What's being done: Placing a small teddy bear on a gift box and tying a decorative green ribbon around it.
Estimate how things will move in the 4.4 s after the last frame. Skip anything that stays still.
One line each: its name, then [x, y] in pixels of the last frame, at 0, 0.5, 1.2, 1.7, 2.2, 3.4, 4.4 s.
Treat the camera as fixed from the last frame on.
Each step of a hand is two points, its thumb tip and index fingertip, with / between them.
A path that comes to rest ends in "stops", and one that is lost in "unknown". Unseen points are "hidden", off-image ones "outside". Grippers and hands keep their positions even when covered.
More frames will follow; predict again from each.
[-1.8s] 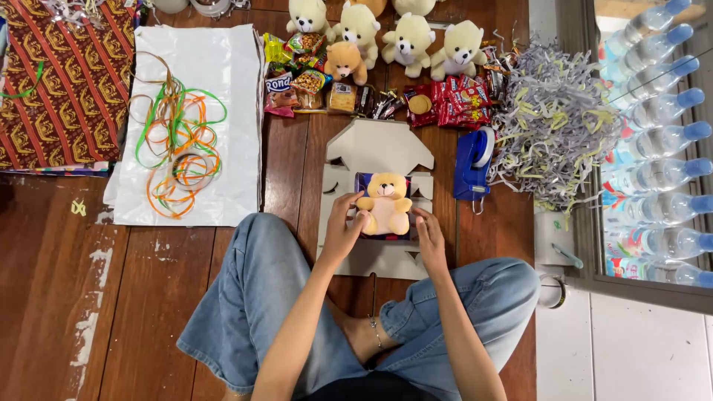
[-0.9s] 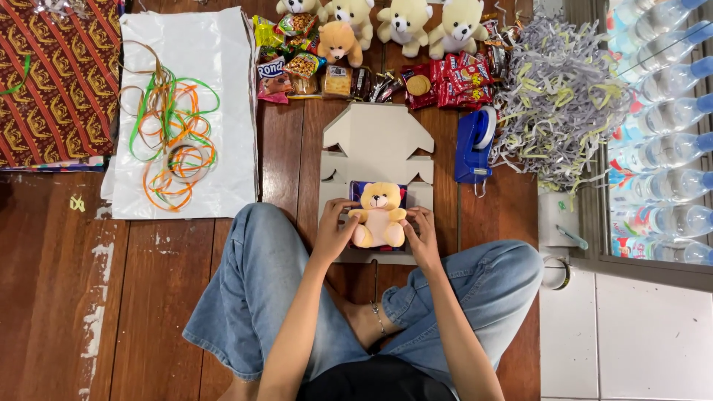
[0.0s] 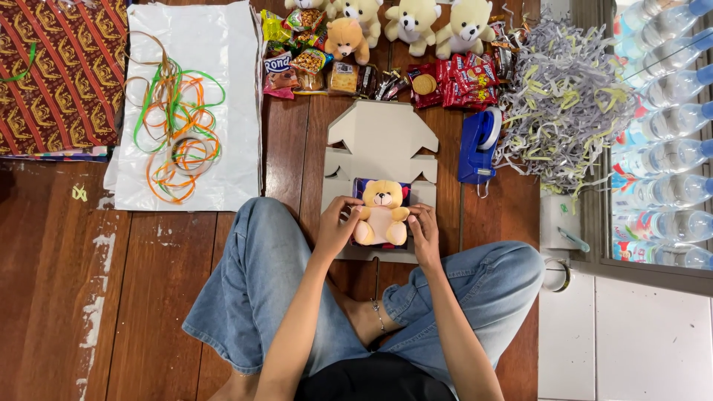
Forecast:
green ribbon: [182, 105] [182, 105] [182, 105] [182, 105] [170, 116] [290, 156] [364, 198]
left hand: [360, 208]/[362, 203] [359, 207]/[361, 203] [308, 184]/[314, 177] [220, 135]/[217, 130] [181, 125]/[180, 126] [297, 152]/[298, 152] [361, 197]/[362, 193]
right hand: [412, 215]/[404, 211] [411, 215]/[404, 210] [412, 221]/[411, 212] [411, 230]/[414, 214] unknown

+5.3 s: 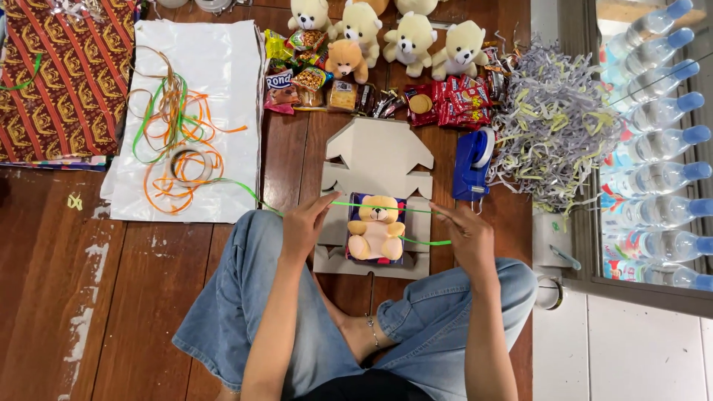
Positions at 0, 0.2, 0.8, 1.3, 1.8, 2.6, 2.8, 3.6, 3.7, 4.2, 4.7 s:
green ribbon: [362, 206] [365, 197] [361, 194] [383, 204] [370, 206] [374, 207] [376, 193] [379, 188] [380, 190] [382, 186] [386, 186]
left hand: [329, 203]/[340, 195] [303, 199]/[317, 189] [201, 194]/[198, 189] [392, 216]/[397, 208] [378, 215]/[381, 212] [365, 209]/[366, 206] [350, 197]/[353, 193] [349, 200]/[349, 205] [349, 200]/[350, 204] [346, 207]/[354, 205] [367, 201]/[360, 208]
right hand: [441, 218]/[430, 206] [478, 209]/[469, 196] [506, 200]/[500, 193] [417, 213]/[410, 205] [431, 213]/[438, 193] [411, 216]/[408, 210] [425, 203]/[422, 199] [411, 211]/[407, 211] stops

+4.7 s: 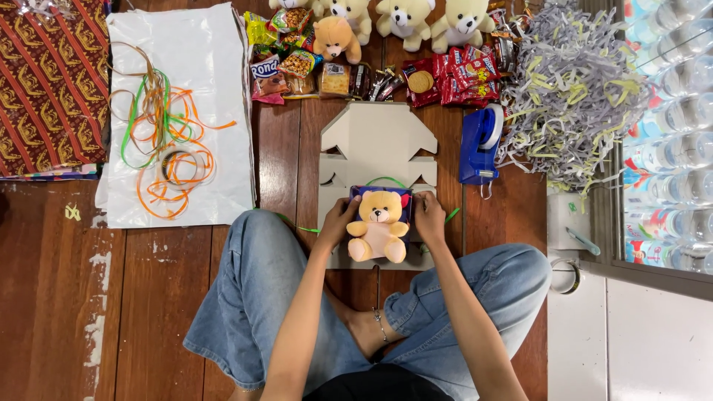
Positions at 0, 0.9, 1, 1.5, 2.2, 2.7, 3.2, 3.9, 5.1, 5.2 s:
green ribbon: [383, 178] [428, 233] [445, 216] [444, 218] [442, 220] [433, 232] [439, 251] [422, 238] [392, 220] [392, 223]
left hand: [363, 196]/[358, 202] [340, 208]/[338, 216] [341, 214]/[335, 212] [356, 220]/[359, 216] [355, 232]/[349, 230] [314, 246]/[313, 247] [306, 239]/[307, 266] [289, 228]/[322, 233] [386, 240]/[394, 236] [388, 241]/[395, 238]
right hand: [417, 198]/[415, 199] [428, 217]/[418, 214] [416, 224]/[409, 217] [403, 231]/[400, 220] [407, 229]/[411, 220] [447, 250]/[430, 244] [463, 266]/[448, 267] [452, 233]/[435, 229] [402, 234]/[399, 217] [401, 234]/[396, 225]

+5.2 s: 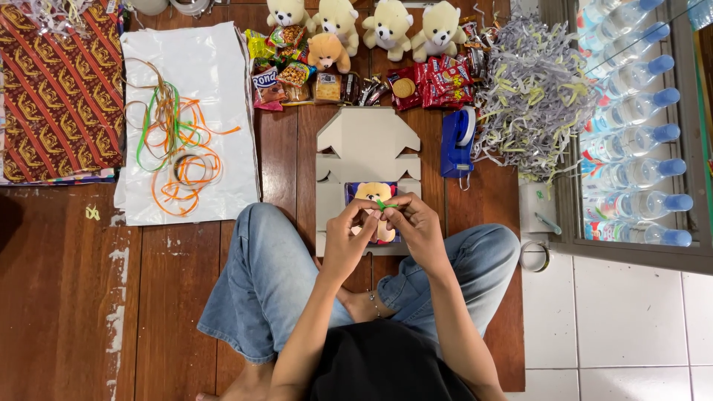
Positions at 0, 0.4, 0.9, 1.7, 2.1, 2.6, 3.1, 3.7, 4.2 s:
left hand: [378, 214]/[383, 212] [378, 204]/[382, 213] [376, 203]/[376, 211] [371, 208]/[371, 210] [325, 206]/[326, 212] [288, 217]/[289, 221] [290, 210]/[281, 191] [341, 192]/[346, 173] [342, 186]/[347, 168]
right hand: [388, 209]/[384, 203] [384, 211]/[382, 207] [380, 217]/[380, 211] [398, 204]/[392, 197] [438, 204]/[432, 199] [470, 212]/[466, 207] [453, 210]/[456, 193] [402, 194]/[402, 170] [401, 181]/[406, 166]

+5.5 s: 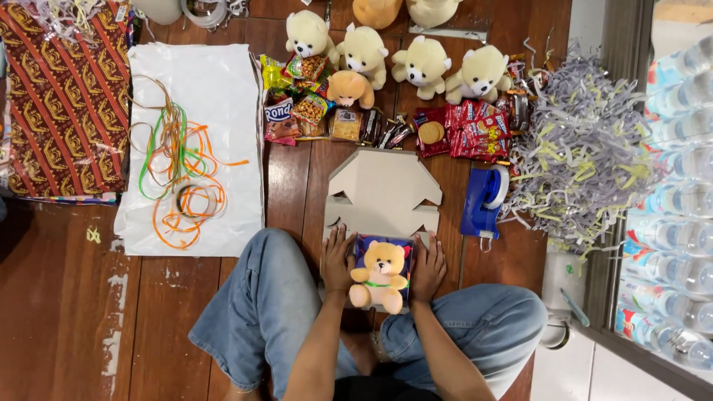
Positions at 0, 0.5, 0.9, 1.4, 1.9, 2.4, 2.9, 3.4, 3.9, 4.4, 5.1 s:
left hand: [349, 254]/[356, 234] [355, 230]/[362, 209] [353, 228]/[361, 208] [336, 231]/[345, 223] [349, 293]/[354, 276] [353, 284]/[354, 280] [354, 286]/[344, 295] [357, 287]/[346, 299] [362, 282]/[361, 282] [384, 287]/[370, 290] [380, 288]/[357, 295]
right hand: [419, 255]/[417, 237] [418, 234]/[418, 216] [418, 233]/[417, 214] [439, 242]/[429, 233] [412, 294]/[405, 294] [405, 294]/[404, 284] [409, 291]/[411, 296] [408, 288]/[411, 297] [399, 291]/[402, 295] [393, 290]/[398, 292] [401, 283]/[406, 294]

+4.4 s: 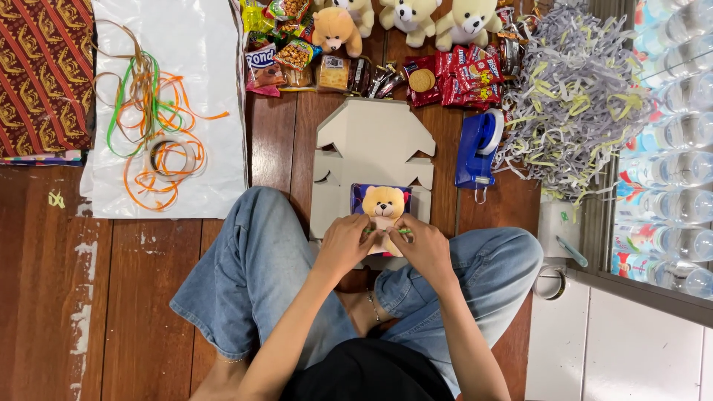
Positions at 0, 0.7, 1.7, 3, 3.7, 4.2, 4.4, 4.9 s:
left hand: [382, 231]/[366, 236] [377, 232]/[354, 241] [372, 231]/[365, 241] [373, 227]/[383, 224] [378, 227]/[385, 204] [374, 225]/[381, 219] [380, 226]/[379, 226] [373, 222]/[376, 229]
right hand: [391, 231]/[396, 234] [398, 228]/[405, 239] [390, 218]/[382, 229] [388, 228]/[384, 227] [384, 227]/[386, 221] [384, 226]/[380, 224] [385, 226]/[381, 223] [379, 235]/[375, 235]

